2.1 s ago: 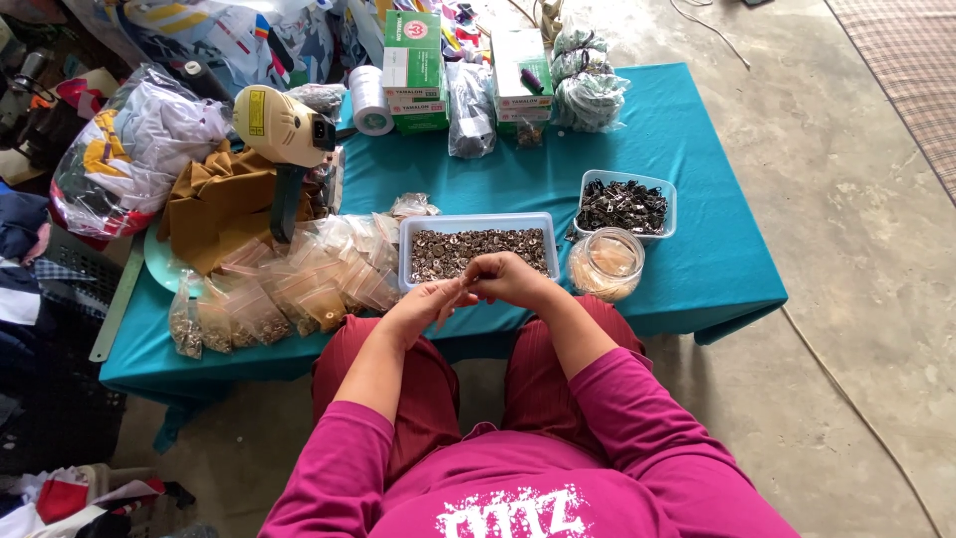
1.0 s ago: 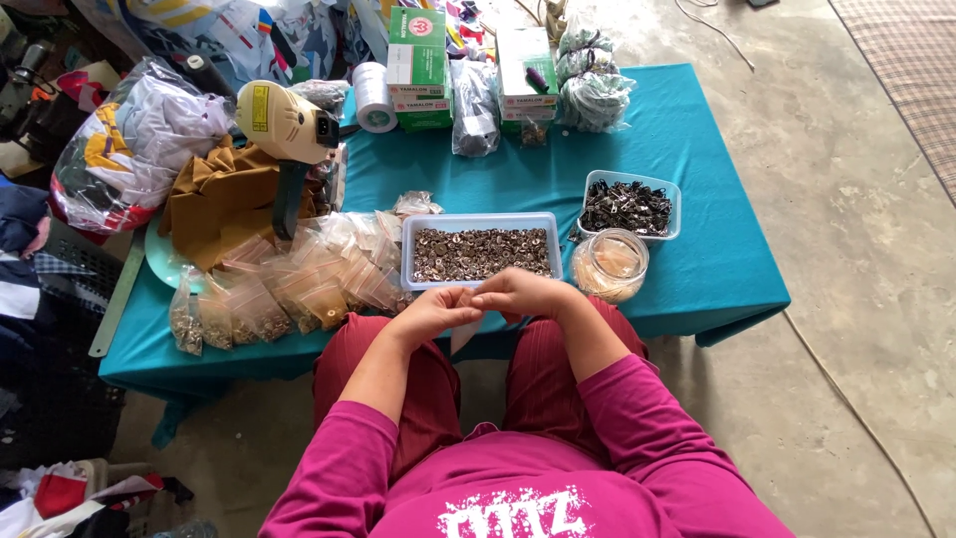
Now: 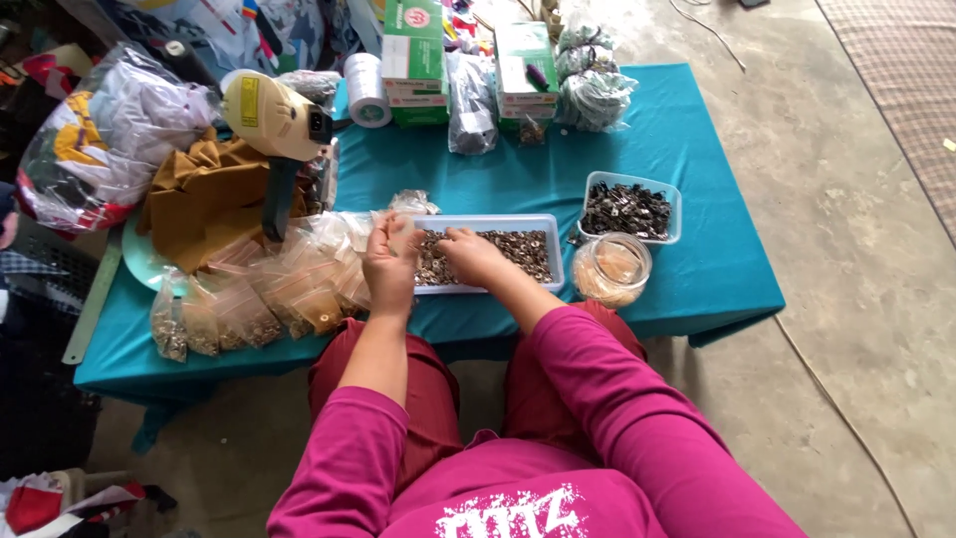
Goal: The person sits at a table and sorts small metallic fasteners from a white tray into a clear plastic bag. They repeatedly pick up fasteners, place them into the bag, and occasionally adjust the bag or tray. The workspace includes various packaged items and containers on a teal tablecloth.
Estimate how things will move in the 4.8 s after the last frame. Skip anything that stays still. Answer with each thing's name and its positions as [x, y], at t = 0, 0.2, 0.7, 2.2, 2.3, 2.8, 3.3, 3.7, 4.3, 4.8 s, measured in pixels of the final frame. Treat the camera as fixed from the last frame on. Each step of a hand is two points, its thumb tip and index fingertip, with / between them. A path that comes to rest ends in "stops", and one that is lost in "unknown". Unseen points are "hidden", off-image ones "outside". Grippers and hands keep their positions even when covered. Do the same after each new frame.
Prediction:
small clear zip bag: [400, 236] [395, 236] [417, 241] [451, 257] [451, 257] [456, 256] [459, 258] stops
handful of small metal fasteners: hidden hidden hidden hidden hidden [499, 250] [483, 246] [478, 253] hidden hidden
left hand: [425, 232]/[396, 215] [415, 232]/[387, 217] [442, 240]/[412, 219] [466, 271]/[451, 238] [465, 271]/[450, 239] [468, 271]/[454, 240] [470, 273]/[457, 243] [474, 272]/[462, 246] stops
right hand: [450, 261]/[441, 248] [430, 262]/[418, 250] [478, 259]/[471, 255] [495, 274]/[486, 271] [492, 267]/[483, 256] [495, 244]/[488, 228] [488, 248]/[481, 231] [481, 255]/[473, 241] stops

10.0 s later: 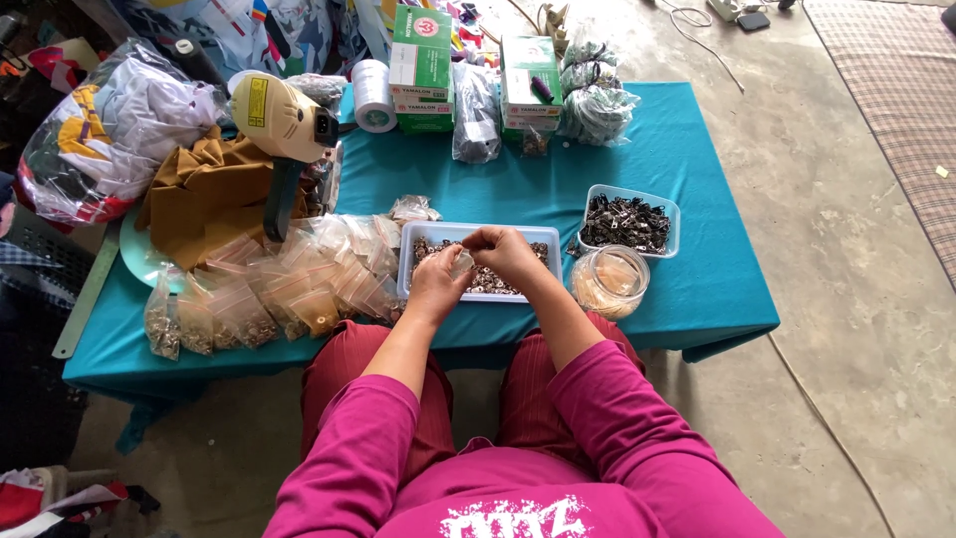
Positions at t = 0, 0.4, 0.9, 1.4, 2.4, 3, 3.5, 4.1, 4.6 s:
right hand: [473, 256]/[461, 242] [479, 256]/[460, 238] [475, 252]/[454, 235] [473, 217]/[455, 216] [487, 281]/[485, 259] [491, 280]/[487, 277] [493, 279]/[483, 275] [497, 240]/[491, 231] [484, 249]/[479, 235]

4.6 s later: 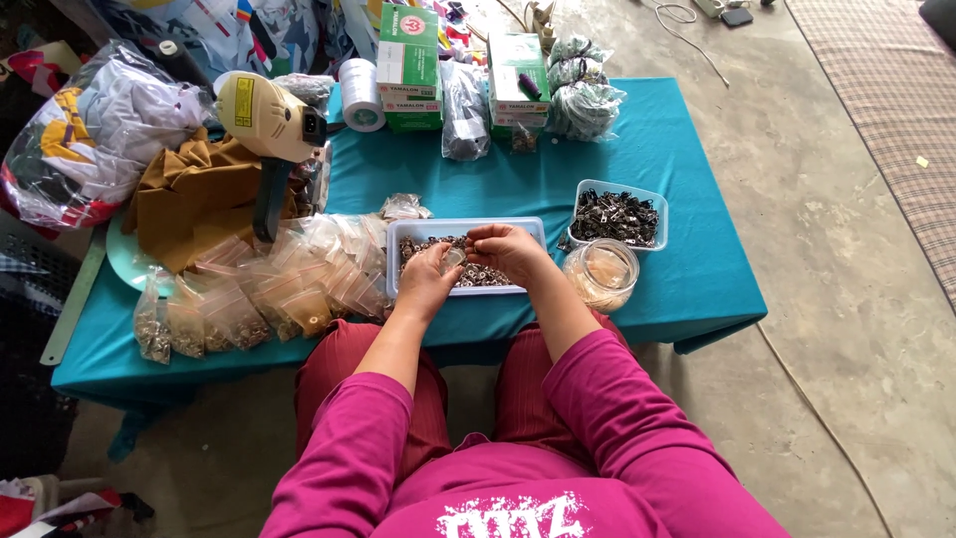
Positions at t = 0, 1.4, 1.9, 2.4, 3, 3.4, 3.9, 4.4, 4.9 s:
right hand: [475, 245]/[470, 232] [464, 250]/[451, 246] [463, 248]/[450, 247] [462, 243]/[451, 242] [484, 278]/[474, 273] [477, 255]/[473, 244] [459, 252]/[455, 242] [459, 249]/[453, 239] [477, 254]/[447, 244]

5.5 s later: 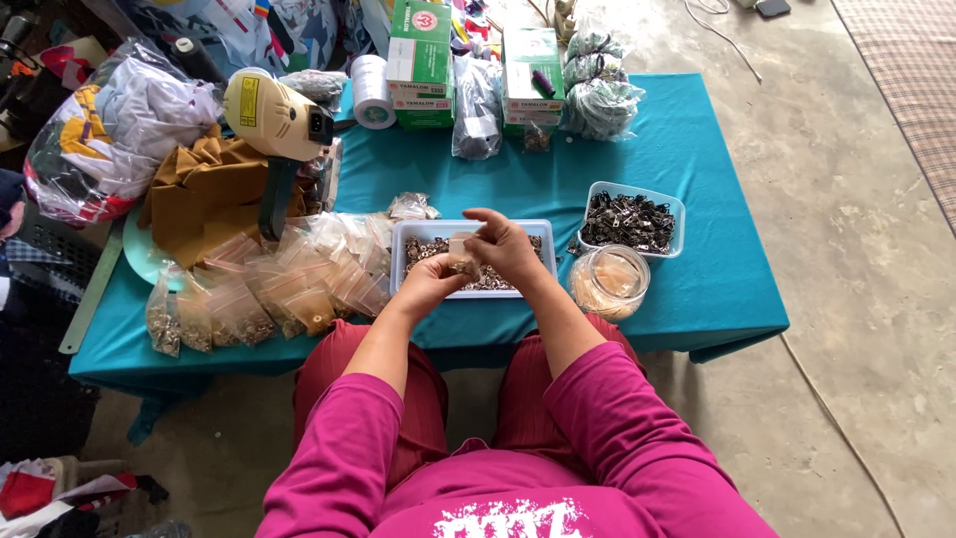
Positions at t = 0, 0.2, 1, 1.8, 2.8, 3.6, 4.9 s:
small clear zip bag: [465, 259] [463, 253] [448, 181] [441, 204] stops
small clear zip bag: hidden hidden hidden hidden hidden [619, 219] [449, 244]
left hand: [477, 278]/[478, 263] [474, 277]/[472, 262] [433, 237]/[415, 210] [464, 291]/[461, 269] [466, 285]/[472, 268] [475, 280]/[481, 263] [413, 231]/[416, 214]
right hand: [465, 244]/[465, 213] [462, 239]/[465, 218] [454, 171]/[452, 171] [619, 224]/[614, 220] [606, 263]/[605, 258] [644, 236]/[643, 231] [477, 234]/[476, 244]

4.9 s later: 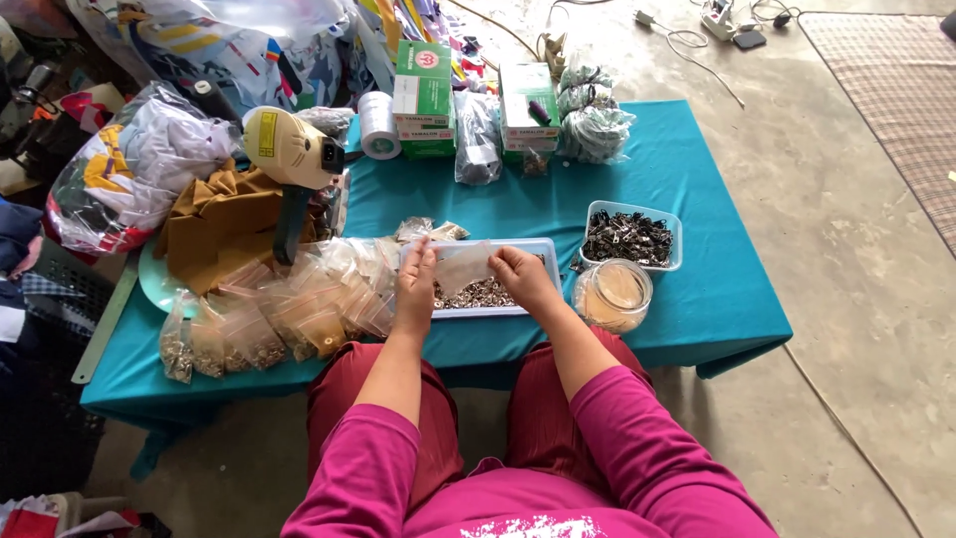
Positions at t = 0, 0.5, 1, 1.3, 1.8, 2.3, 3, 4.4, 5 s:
small clear zip bag: [463, 266] [467, 282] [463, 277] [456, 276] [457, 280] [465, 282] [473, 296] [482, 289] [471, 293]
left hand: [429, 253]/[431, 237] [467, 270]/[472, 274] [453, 263]/[460, 256] [439, 259]/[448, 252] [465, 269]/[461, 272] [469, 276]/[467, 280] [470, 277]/[478, 278] [485, 305]/[479, 262] [481, 301]/[479, 273]
right hand: [490, 256]/[490, 266] [485, 259]/[483, 258] [471, 286]/[474, 282] [472, 294]/[471, 297] [493, 259]/[487, 249] [474, 280]/[469, 276] [478, 292]/[473, 287] [492, 253]/[476, 273] [476, 275]/[472, 299]

